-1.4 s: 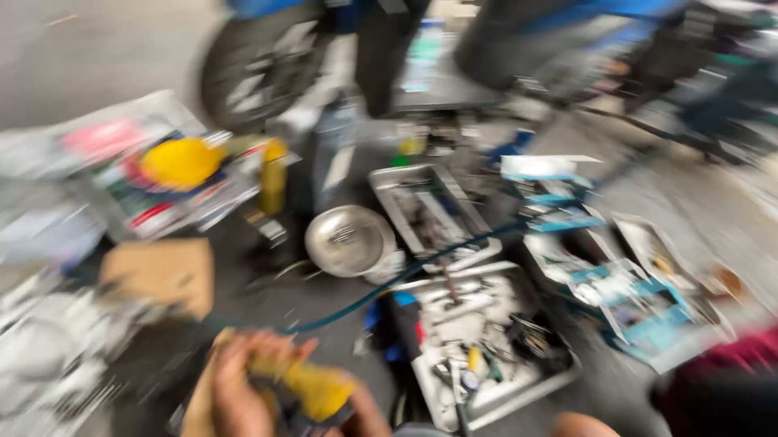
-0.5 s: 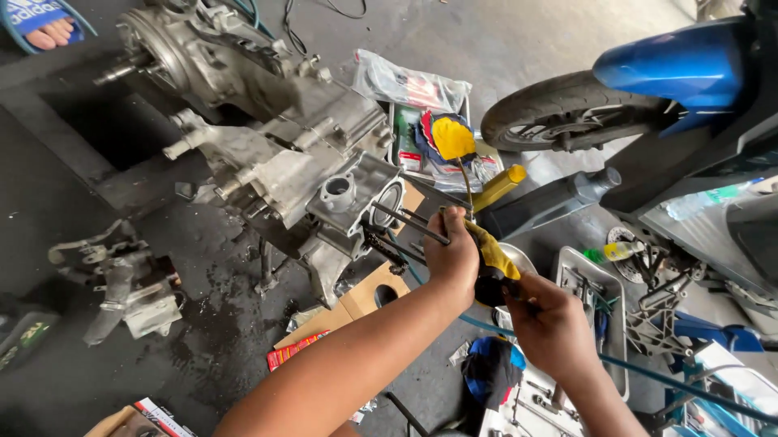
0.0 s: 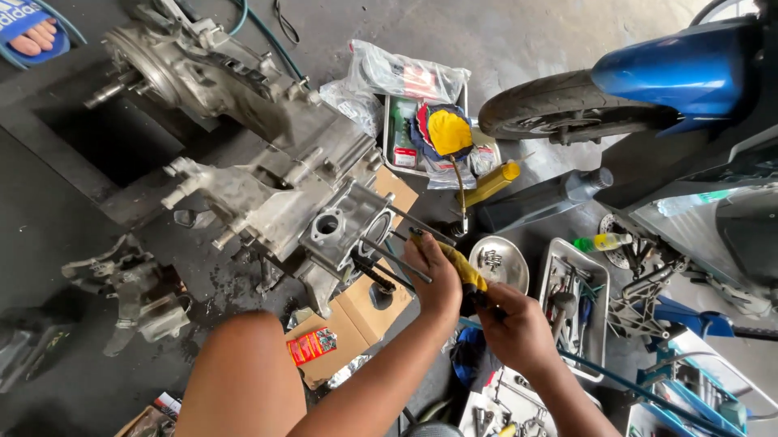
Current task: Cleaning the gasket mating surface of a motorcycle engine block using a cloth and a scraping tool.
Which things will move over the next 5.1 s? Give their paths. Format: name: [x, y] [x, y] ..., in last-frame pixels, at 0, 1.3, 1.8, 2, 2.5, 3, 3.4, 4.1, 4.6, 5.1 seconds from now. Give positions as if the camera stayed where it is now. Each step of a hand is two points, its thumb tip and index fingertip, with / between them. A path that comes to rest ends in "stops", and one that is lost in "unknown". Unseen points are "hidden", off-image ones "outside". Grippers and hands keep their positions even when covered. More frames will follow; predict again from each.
yellow and black cloth: [462, 272] [436, 256] [430, 256] [431, 256] [432, 258] [423, 259] stops
left hand: [423, 236]/[430, 244] [413, 236]/[404, 227] [408, 225]/[403, 228] [414, 223]/[413, 227] [411, 230]/[408, 232] [408, 247]/[432, 246] [409, 250]/[427, 252] [408, 242]/[426, 235] [411, 250]/[421, 246] [415, 260]/[425, 253]
right hand: [478, 301]/[473, 302] [463, 290]/[447, 287] [458, 297]/[442, 282] [457, 294]/[440, 270] [458, 298]/[442, 283] [457, 296]/[435, 264] [455, 303]/[433, 268] [461, 296]/[436, 260] [453, 301]/[433, 266] [448, 304]/[433, 274]

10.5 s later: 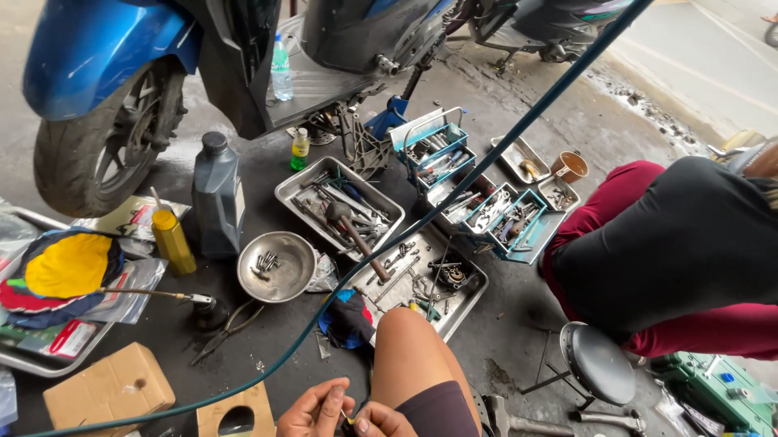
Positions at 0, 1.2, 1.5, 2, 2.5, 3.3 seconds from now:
yellow and black cloth: [348, 427] outside outside [315, 426] [329, 412] [306, 403]
thin screwdriver used as scraper: [349, 420] [320, 383] [313, 386] outside outside outside
left hand: [343, 386]/[350, 381] [321, 404]/[322, 401] [307, 404]/[311, 392] [253, 402]/[268, 380] [265, 414]/[281, 400] [262, 420]/[283, 414]
right hand: [358, 413]/[363, 427] outside [411, 415]/outside outside outside outside

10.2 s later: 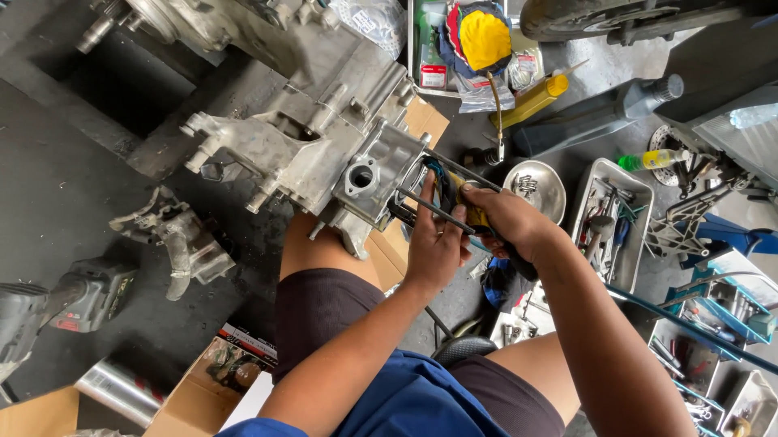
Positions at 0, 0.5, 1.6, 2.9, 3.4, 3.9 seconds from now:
yellow and black cloth: [457, 198] [451, 195] [448, 186] stops
right hand: [467, 189]/[471, 218] [460, 188]/[461, 205] [453, 191]/[458, 210] [452, 195]/[453, 203] [451, 191]/[454, 207] [447, 198]/[454, 213]

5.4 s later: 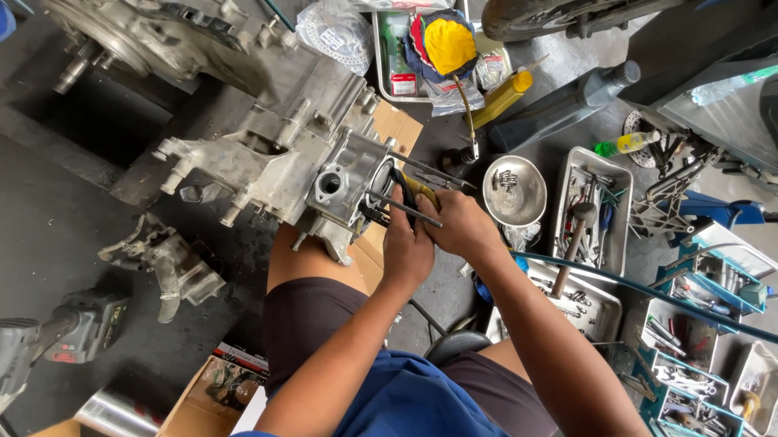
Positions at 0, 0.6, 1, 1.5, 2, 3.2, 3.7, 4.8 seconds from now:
yellow and black cloth: [416, 192] [416, 187] [415, 192] [419, 197] [417, 197] [473, 315] [481, 300] [426, 184]
left hand: [417, 215]/[394, 183] [420, 223]/[407, 193] [423, 232]/[409, 197] [432, 247]/[413, 205] [435, 248]/[414, 210] [480, 278]/[477, 276] [477, 264]/[480, 278] [423, 190]/[409, 177]
right hand: [419, 198]/[432, 220] [417, 203]/[431, 225] [421, 201]/[434, 224] [421, 202]/[431, 224] [422, 201]/[434, 220] [475, 312]/[462, 321] [481, 308]/[475, 311] [435, 197]/[455, 211]

